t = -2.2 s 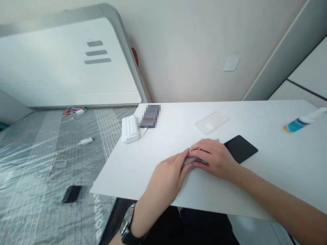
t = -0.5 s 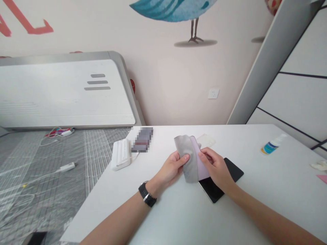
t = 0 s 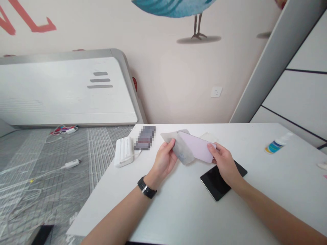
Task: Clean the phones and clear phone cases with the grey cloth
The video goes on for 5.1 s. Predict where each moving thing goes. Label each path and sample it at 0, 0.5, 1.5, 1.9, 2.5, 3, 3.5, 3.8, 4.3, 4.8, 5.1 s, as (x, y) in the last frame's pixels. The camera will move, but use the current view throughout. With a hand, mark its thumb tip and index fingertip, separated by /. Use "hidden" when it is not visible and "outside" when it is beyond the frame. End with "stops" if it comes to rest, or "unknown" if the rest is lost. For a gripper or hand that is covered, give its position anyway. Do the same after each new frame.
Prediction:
grey cleaning cloth: (179, 147) (190, 167) (187, 157) (186, 157) (184, 154) (186, 155) (186, 154) (186, 153) (187, 154) (184, 156) (173, 153)
lilac smartphone: (197, 147) (206, 157) (203, 150) (201, 152) (204, 149) (203, 150) (204, 150) (202, 152) (204, 151) (200, 152) (185, 145)
left hand: (177, 138)/(180, 137) (196, 156)/(198, 160) (195, 154)/(194, 150) (186, 143)/(189, 151) (189, 146)/(189, 151) (194, 151)/(193, 150) (193, 151)/(192, 150) (190, 146)/(192, 153) (193, 154)/(192, 148) (192, 156)/(193, 149) (178, 142)/(180, 139)
right hand: (209, 144)/(208, 151) (214, 142)/(213, 150) (210, 143)/(207, 143) (208, 146)/(206, 146) (215, 143)/(215, 147) (211, 144)/(207, 143) (213, 143)/(210, 145) (211, 146)/(208, 147) (214, 144)/(210, 146) (208, 144)/(207, 144) (184, 128)/(184, 123)

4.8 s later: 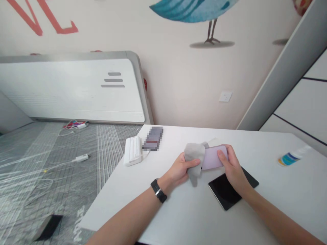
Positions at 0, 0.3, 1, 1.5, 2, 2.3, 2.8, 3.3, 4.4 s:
grey cleaning cloth: (194, 160) (183, 156) (183, 159) stops
lilac smartphone: (211, 157) (195, 149) (193, 143) (196, 143) stops
left hand: (203, 161)/(203, 154) (189, 146)/(190, 143) (182, 143)/(183, 142) (184, 144)/(183, 143) (182, 143)/(181, 142) (180, 142)/(180, 140) (180, 144)/(179, 141) stops
right hand: (219, 150)/(217, 150) (195, 132)/(195, 127) (153, 142)/(151, 124) (151, 139)/(152, 123) (158, 136)/(152, 135) (162, 133)/(153, 133) (156, 141)/(145, 143) (158, 136)/(148, 135) (159, 134)/(151, 137)

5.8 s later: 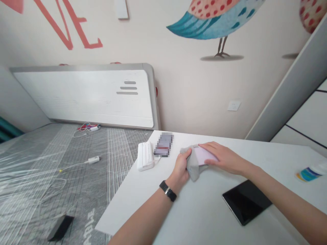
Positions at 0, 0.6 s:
grey cleaning cloth: (192, 162) (203, 154)
lilac smartphone: (203, 155) (221, 183)
left hand: (193, 148)/(195, 148) (219, 167)/(217, 155)
right hand: (202, 159)/(197, 145) (223, 172)/(200, 169)

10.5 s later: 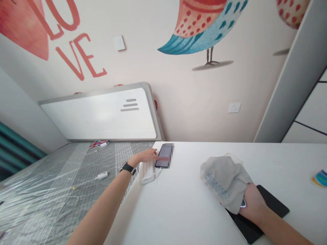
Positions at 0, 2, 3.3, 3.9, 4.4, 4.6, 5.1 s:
grey cleaning cloth: (225, 180) (224, 181) (225, 181) (225, 181) (223, 182) (223, 182) (233, 172)
lilac smartphone: (239, 199) (241, 202) (241, 201) (240, 202) (240, 202) (240, 203) (236, 191)
left hand: (160, 158)/(160, 154) (163, 161)/(162, 157) (163, 161)/(162, 157) (163, 160)/(162, 157) (162, 155)/(163, 147) (190, 170)/(195, 158) (234, 171)/(222, 152)
right hand: (229, 176)/(220, 169) (226, 194)/(220, 179) (227, 203)/(218, 185) (224, 200)/(216, 178) (227, 186)/(221, 177) (227, 182)/(219, 176) (235, 165)/(217, 161)

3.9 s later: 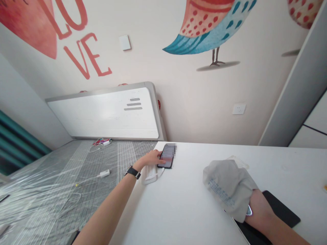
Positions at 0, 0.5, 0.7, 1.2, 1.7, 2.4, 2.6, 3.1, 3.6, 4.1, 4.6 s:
grey cleaning cloth: (229, 185) (228, 186) (228, 186) (238, 177) (242, 172) (230, 169) (231, 174) (236, 187) (231, 186) (211, 166) (209, 165)
lilac smartphone: (246, 208) (245, 208) (245, 209) (241, 196) (225, 185) (237, 181) (237, 178) (242, 175) (235, 178) (216, 166) (223, 164)
left hand: (165, 161)/(164, 157) (165, 155)/(166, 148) (193, 172)/(199, 160) (240, 175)/(227, 155) (225, 169)/(239, 168) (234, 169)/(231, 155) (236, 169)/(232, 160) (254, 186)/(252, 182) (246, 185)/(239, 173) (219, 163)/(213, 157) (212, 159)/(210, 155)
right hand: (228, 205)/(220, 181) (232, 191)/(225, 181) (232, 186)/(224, 180) (241, 169)/(222, 164) (223, 194)/(217, 167) unknown

